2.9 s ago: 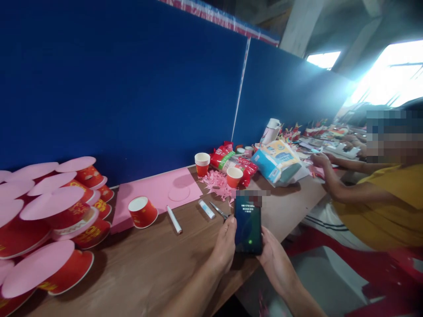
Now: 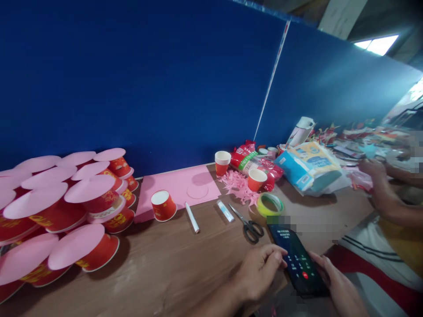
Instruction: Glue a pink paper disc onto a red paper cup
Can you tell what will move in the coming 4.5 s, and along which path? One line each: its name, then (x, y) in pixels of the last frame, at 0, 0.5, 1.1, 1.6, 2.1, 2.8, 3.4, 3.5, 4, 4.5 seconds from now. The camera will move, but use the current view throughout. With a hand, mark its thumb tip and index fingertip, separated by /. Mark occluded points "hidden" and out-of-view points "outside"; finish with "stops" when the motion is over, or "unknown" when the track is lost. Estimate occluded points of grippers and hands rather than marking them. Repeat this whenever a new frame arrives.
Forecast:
black smartphone: (295, 258) (297, 257) (283, 253) (281, 248) stops
left hand: (280, 251)/(289, 254) (270, 239)/(284, 251) (265, 269)/(274, 273) (264, 271)/(273, 277) (264, 271)/(274, 276) (264, 274)/(274, 278) (262, 264)/(271, 266) (257, 257)/(266, 255) (182, 213)/(174, 207) (174, 208)/(150, 199)
right hand: (318, 258)/(307, 253) (327, 269)/(328, 258) (286, 278)/(305, 247) (316, 280)/(300, 259) (316, 282)/(299, 263) (313, 249)/(298, 236) (271, 259)/(260, 240) (261, 257)/(253, 237) (198, 226)/(195, 214) (195, 218)/(193, 211)

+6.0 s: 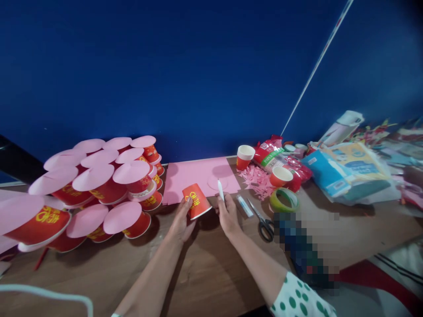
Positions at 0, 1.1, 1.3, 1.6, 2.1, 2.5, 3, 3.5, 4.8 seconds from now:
red paper cup with gold print: (196, 202) (196, 194) (196, 192) (196, 192) (199, 194) (194, 197) stops
white marker pen: (221, 192) (218, 193) (212, 197) (220, 194) (219, 198) (219, 198) (218, 198) (221, 197) (231, 205)
right hand: (219, 197)/(216, 199) (217, 199)/(212, 200) (212, 203)/(207, 203) (218, 200)/(214, 202) (215, 199)/(212, 196) unknown

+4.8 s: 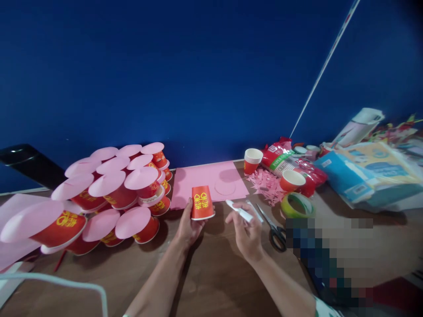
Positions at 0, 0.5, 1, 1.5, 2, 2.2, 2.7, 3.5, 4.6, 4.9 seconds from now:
white marker pen: (240, 211) (229, 218) (231, 225) (231, 224) (229, 223) (229, 222) (232, 220) (232, 220) (234, 218) (236, 217)
left hand: (194, 198)/(203, 198) (199, 199)/(206, 199) stops
right hand: (234, 214)/(233, 209) (226, 218)/(223, 213) (220, 223)/(219, 222) (221, 222)/(219, 223) (220, 221)/(219, 222) (220, 221)/(218, 222) (222, 218)/(221, 220) (222, 218)/(222, 221) (225, 217)/(224, 220) (226, 215)/(226, 217)

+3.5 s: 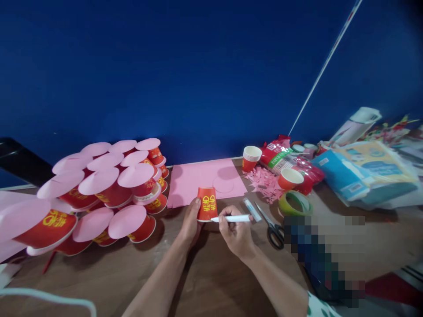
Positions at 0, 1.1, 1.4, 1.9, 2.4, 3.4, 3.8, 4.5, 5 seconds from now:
red paper cup with gold print: (207, 204) (207, 204) (207, 205) (205, 204) (205, 206) (204, 206) (201, 205) (200, 213) (201, 212)
white marker pen: (231, 218) (232, 216) (235, 215) (233, 216) (235, 215) (239, 214) (233, 205) (221, 216) (221, 213)
left hand: (200, 198)/(206, 200) (199, 199)/(205, 200) (199, 199)/(205, 200) (198, 198)/(205, 199) (198, 199)/(204, 201) (195, 200)/(208, 201) (192, 199)/(206, 197) (192, 203)/(205, 202) (193, 203)/(205, 202)
right hand: (221, 216)/(220, 220) (223, 215)/(222, 218) (225, 214)/(224, 215) (224, 215)/(223, 218) (225, 213)/(225, 215) (232, 209)/(230, 214) (231, 206)/(227, 193) (216, 215)/(214, 195) (216, 215)/(217, 193)

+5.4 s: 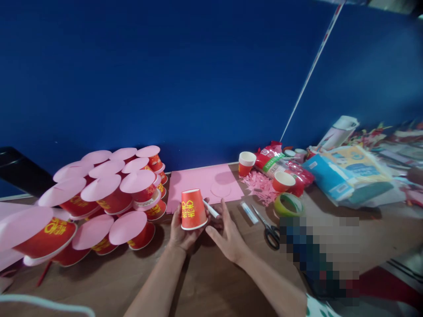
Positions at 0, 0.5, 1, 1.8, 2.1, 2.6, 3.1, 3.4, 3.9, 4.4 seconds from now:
black smartphone: (311, 259) (311, 259) (315, 260) (314, 261) (309, 259) (308, 259) (307, 259) (308, 257) (290, 248) (262, 240)
red paper cup with gold print: (193, 210) (197, 210) (198, 210) (198, 211) (199, 210) (199, 210) (199, 211) stops
white marker pen: (211, 210) (214, 211) (216, 212) (215, 212) (216, 212) (216, 213) (217, 213) stops
black-handled scissors: (268, 230) (268, 230) (268, 230) (268, 230) (268, 230) (268, 230) (268, 230) (268, 230) (268, 230) (240, 226)
small white glue stick: (249, 213) (249, 213) (249, 213) (249, 213) (249, 213) (249, 213) (249, 213) (249, 213) (249, 213) (240, 209)
left hand: (185, 203)/(200, 198) (188, 203)/(205, 198) (188, 203)/(206, 198) (189, 203)/(207, 200) (189, 203)/(207, 201) (189, 203)/(207, 200) (191, 203)/(208, 201) stops
right hand: (210, 226)/(221, 197) (312, 265)/(327, 245) (348, 285)/(345, 285) (321, 276)/(345, 261) (299, 268)/(325, 246) (299, 268)/(323, 245) (299, 269)/(322, 246) (316, 267)/(331, 247) (284, 266)/(305, 241) (259, 255)/(273, 227)

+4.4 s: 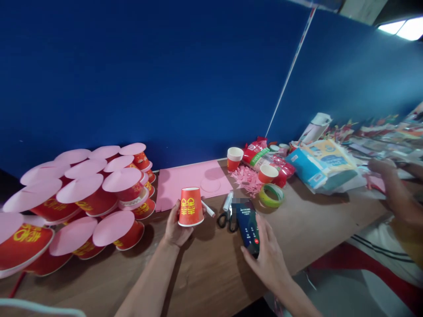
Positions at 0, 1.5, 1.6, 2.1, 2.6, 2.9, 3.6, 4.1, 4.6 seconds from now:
black smartphone: (249, 228) (248, 225) (248, 225) (248, 225) (242, 222) (243, 224) (259, 225) (245, 200) (195, 154)
red paper cup with gold print: (191, 207) (187, 205) (188, 205) (187, 204) (186, 203) (186, 203) (185, 202) (190, 218) (187, 225)
white marker pen: (208, 209) (204, 205) (204, 206) (204, 205) (203, 204) (202, 204) (202, 204) (209, 222) (206, 230)
left hand: (183, 199)/(198, 197) (179, 199)/(195, 194) (179, 199)/(195, 194) (179, 199)/(195, 194) (177, 198)/(193, 194) (177, 198)/(193, 193) (177, 198)/(191, 191) (182, 206)/(202, 204) (180, 211)/(203, 211)
right hand: (246, 242)/(258, 215) (269, 247)/(261, 235) (269, 247)/(262, 235) (263, 240)/(259, 224) (236, 226)/(248, 200) (240, 227)/(247, 200) (255, 230)/(248, 199) (241, 202)/(238, 176) (189, 161)/(206, 142)

